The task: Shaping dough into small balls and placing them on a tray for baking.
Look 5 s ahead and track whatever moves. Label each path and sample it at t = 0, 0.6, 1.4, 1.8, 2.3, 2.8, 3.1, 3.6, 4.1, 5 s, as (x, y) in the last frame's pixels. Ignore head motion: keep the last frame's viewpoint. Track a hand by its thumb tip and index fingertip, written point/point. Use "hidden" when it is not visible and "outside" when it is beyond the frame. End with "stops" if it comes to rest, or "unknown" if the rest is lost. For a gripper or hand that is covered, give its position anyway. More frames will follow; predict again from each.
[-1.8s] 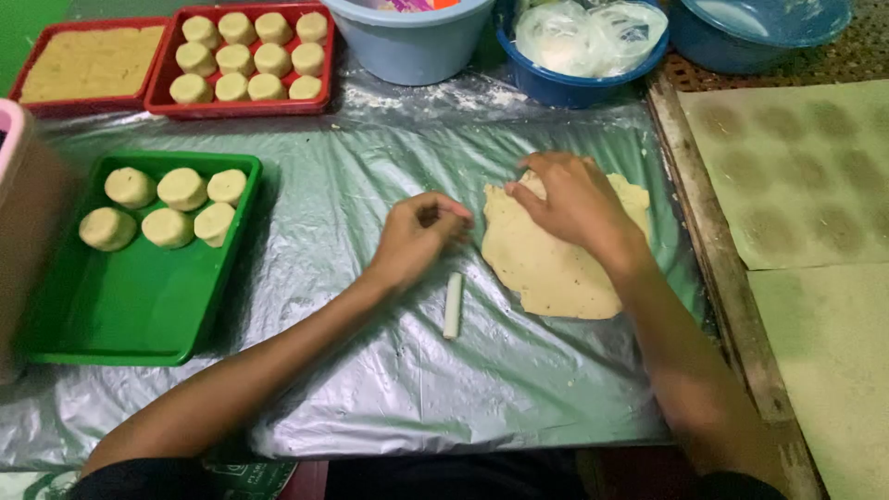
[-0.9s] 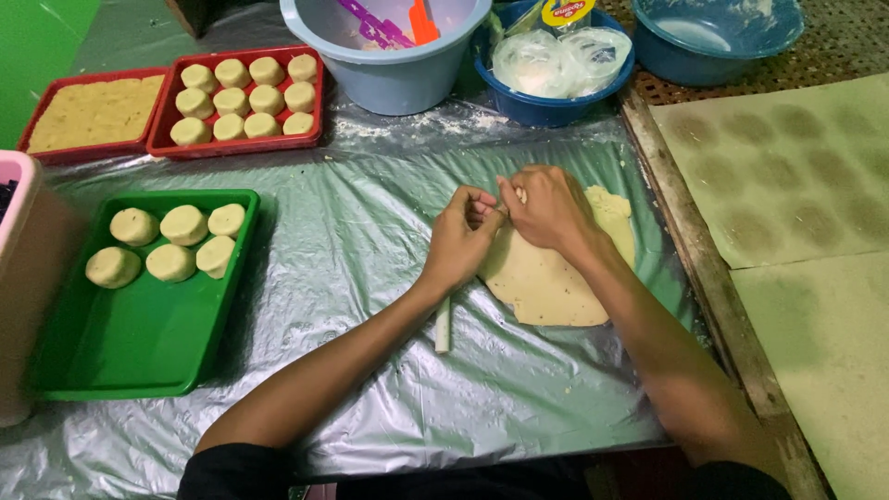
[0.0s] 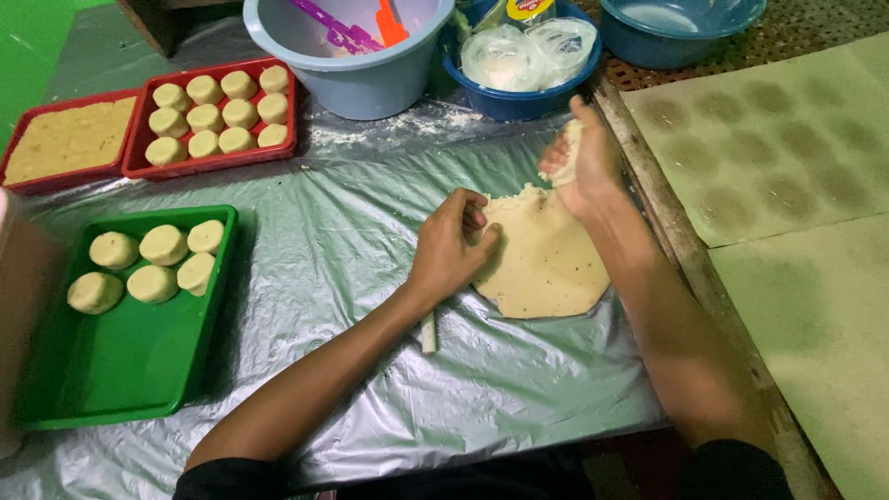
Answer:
pale yellow dough ball: (567, 153) (455, 196) (464, 206) (469, 211) (531, 190) (478, 191) (452, 205) (422, 190) (449, 209) (440, 203)
left hand: (493, 230)/(483, 208) (408, 165)/(464, 176) (453, 166)/(465, 231) (417, 156)/(484, 181) (417, 158)/(494, 174) (433, 160)/(476, 162) (495, 179)/(489, 172) (451, 161)/(445, 202) (480, 198)/(476, 222) (461, 168)/(463, 178)
right hand: (578, 97)/(565, 136) (475, 187)/(452, 171) (494, 170)/(478, 168) (447, 227)/(443, 180) (492, 160)/(511, 198) (475, 195)/(459, 161) (453, 222)/(449, 153) (499, 204)/(489, 188) (493, 211)/(482, 205) (480, 184)/(473, 148)

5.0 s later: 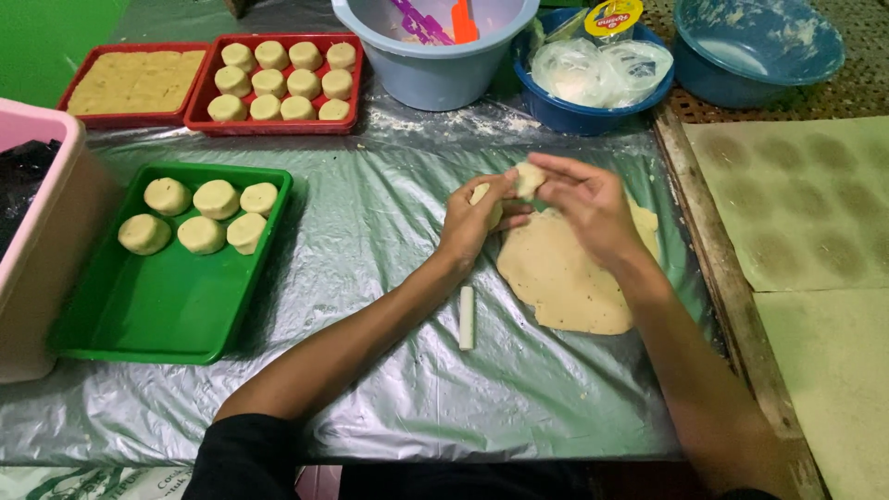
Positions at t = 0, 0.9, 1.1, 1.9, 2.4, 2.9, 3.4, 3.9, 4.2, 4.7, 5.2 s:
pale yellow dough ball: (486, 203) (499, 202) (509, 222) (493, 205) (508, 211) stops
left hand: (515, 171)/(512, 181) (546, 198)/(520, 220) (521, 195)/(530, 222) (534, 195)/(514, 222) (519, 209)/(537, 201) (539, 202)/(540, 196) (544, 212)/(520, 234) (525, 217)/(514, 240) (524, 206)/(512, 238) (540, 216)/(511, 238) (528, 209)/(514, 241)
right hand: (533, 189)/(531, 153) (559, 183)/(545, 172) (561, 177)/(547, 173) (583, 162)/(550, 179) (579, 166)/(552, 186) (589, 161)/(558, 182) (545, 189)/(535, 174) (512, 212)/(508, 203) (515, 206)/(512, 197) (550, 179)/(547, 167) (552, 205)/(552, 177)

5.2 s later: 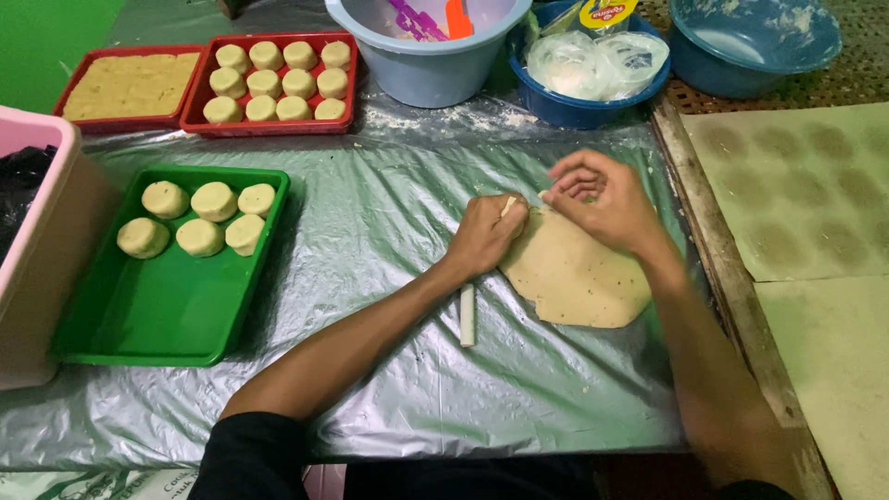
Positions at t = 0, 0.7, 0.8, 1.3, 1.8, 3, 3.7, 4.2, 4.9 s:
pale yellow dough ball: (508, 210) (517, 217) (517, 218) (519, 218) (525, 222) (505, 212) (519, 207) (573, 213) (507, 203)
left hand: (525, 203)/(512, 236) (542, 221)/(518, 239) (539, 218)/(513, 239) (534, 216)/(515, 242) (546, 226)/(527, 243) (522, 200)/(522, 232) (486, 147)/(547, 175) (470, 150)/(533, 170) (544, 187)/(549, 174)
right hand: (549, 199)/(549, 170) (537, 211)/(531, 196) (528, 224)/(523, 203) (528, 213)/(527, 204) (561, 196)/(559, 181) (556, 226)/(554, 224) (496, 216)/(504, 173) (546, 169)/(542, 221) (529, 193)/(520, 136)

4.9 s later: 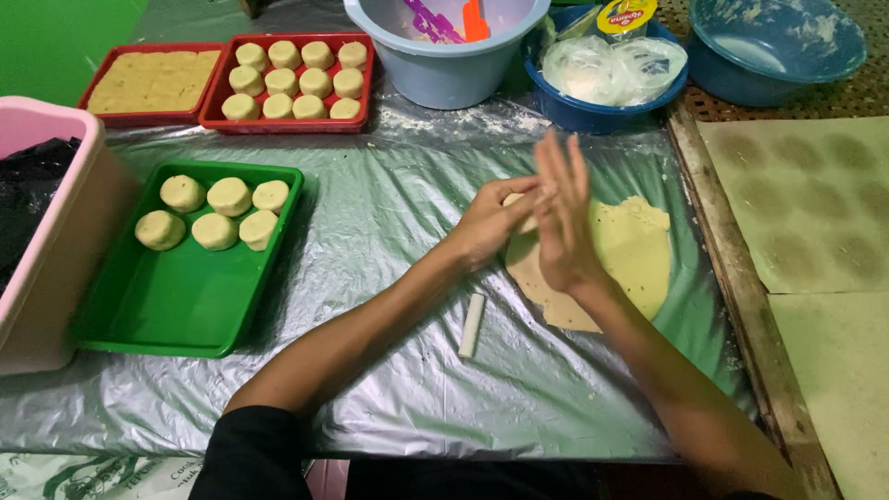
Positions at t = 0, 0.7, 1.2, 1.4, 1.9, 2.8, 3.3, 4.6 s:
pale yellow dough ball: (518, 208) (500, 203) (501, 208) (508, 214) (495, 246) (494, 229) (491, 237) (518, 228)
left hand: (555, 193)/(561, 180) (501, 158)/(512, 193) (504, 173)/(533, 167) (526, 182)/(539, 191) (528, 235)/(526, 247) (518, 213)/(529, 215) (499, 184)/(490, 247) (476, 180)/(528, 234)
right hand: (541, 198)/(533, 141) (521, 205)/(523, 183) (510, 213)/(503, 196) (515, 205)/(510, 196) (519, 228)/(497, 228) (561, 222)/(557, 217) (551, 217)/(553, 212) (496, 211)/(492, 185)

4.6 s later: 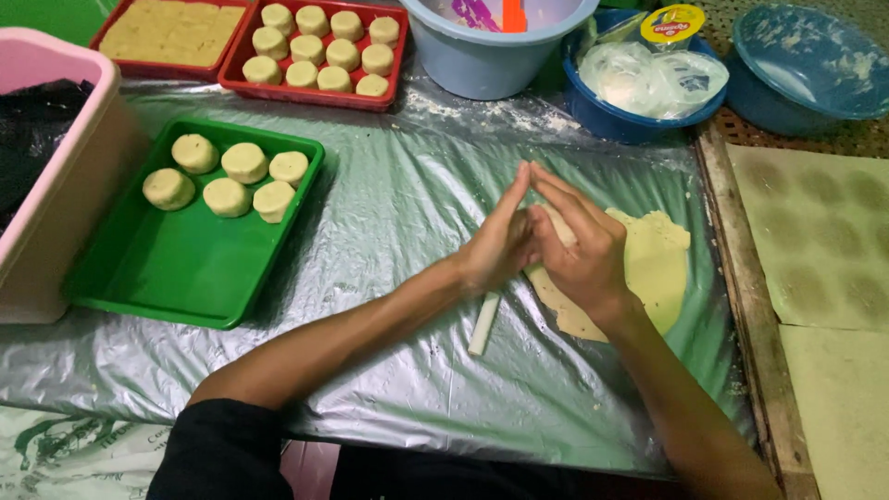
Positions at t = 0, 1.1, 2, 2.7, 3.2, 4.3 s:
pale yellow dough ball: (553, 226) (504, 235) (490, 231) (541, 234) (490, 221) (550, 260)
left hand: (516, 173)/(560, 233) (479, 173)/(509, 121) (483, 176)/(461, 106) (573, 263)/(537, 127) (458, 161)/(424, 80) (561, 332)/(570, 170)
right hand: (533, 207)/(532, 179) (524, 202)/(533, 114) (543, 234)/(508, 152) (635, 188)/(567, 112) (535, 207)/(493, 155) (588, 179)/(548, 130)

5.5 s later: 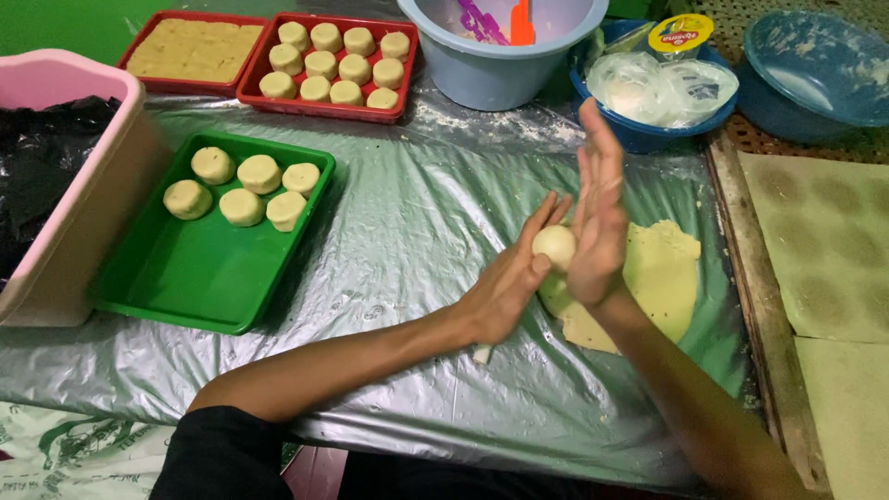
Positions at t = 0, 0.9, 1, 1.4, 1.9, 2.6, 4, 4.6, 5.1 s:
pale yellow dough ball: (554, 247) (540, 230) (510, 232) (473, 230) (495, 210) (498, 237) (500, 244) (508, 240) (498, 234)
left hand: (546, 261)/(553, 190) (531, 223)/(533, 155) (501, 183)/(509, 121) (440, 130)/(479, 137) (506, 208)/(505, 190) (514, 257)/(484, 180) (508, 241)/(477, 184) (514, 235)/(479, 188) (505, 228)/(477, 178)
right hand: (601, 189)/(597, 104) (561, 193)/(561, 121) (525, 207)/(520, 147) (459, 258)/(469, 197) (488, 216)/(493, 193) (485, 250)/(479, 200) (480, 260)/(479, 232) (488, 249)/(480, 227) (483, 259)/(469, 208)

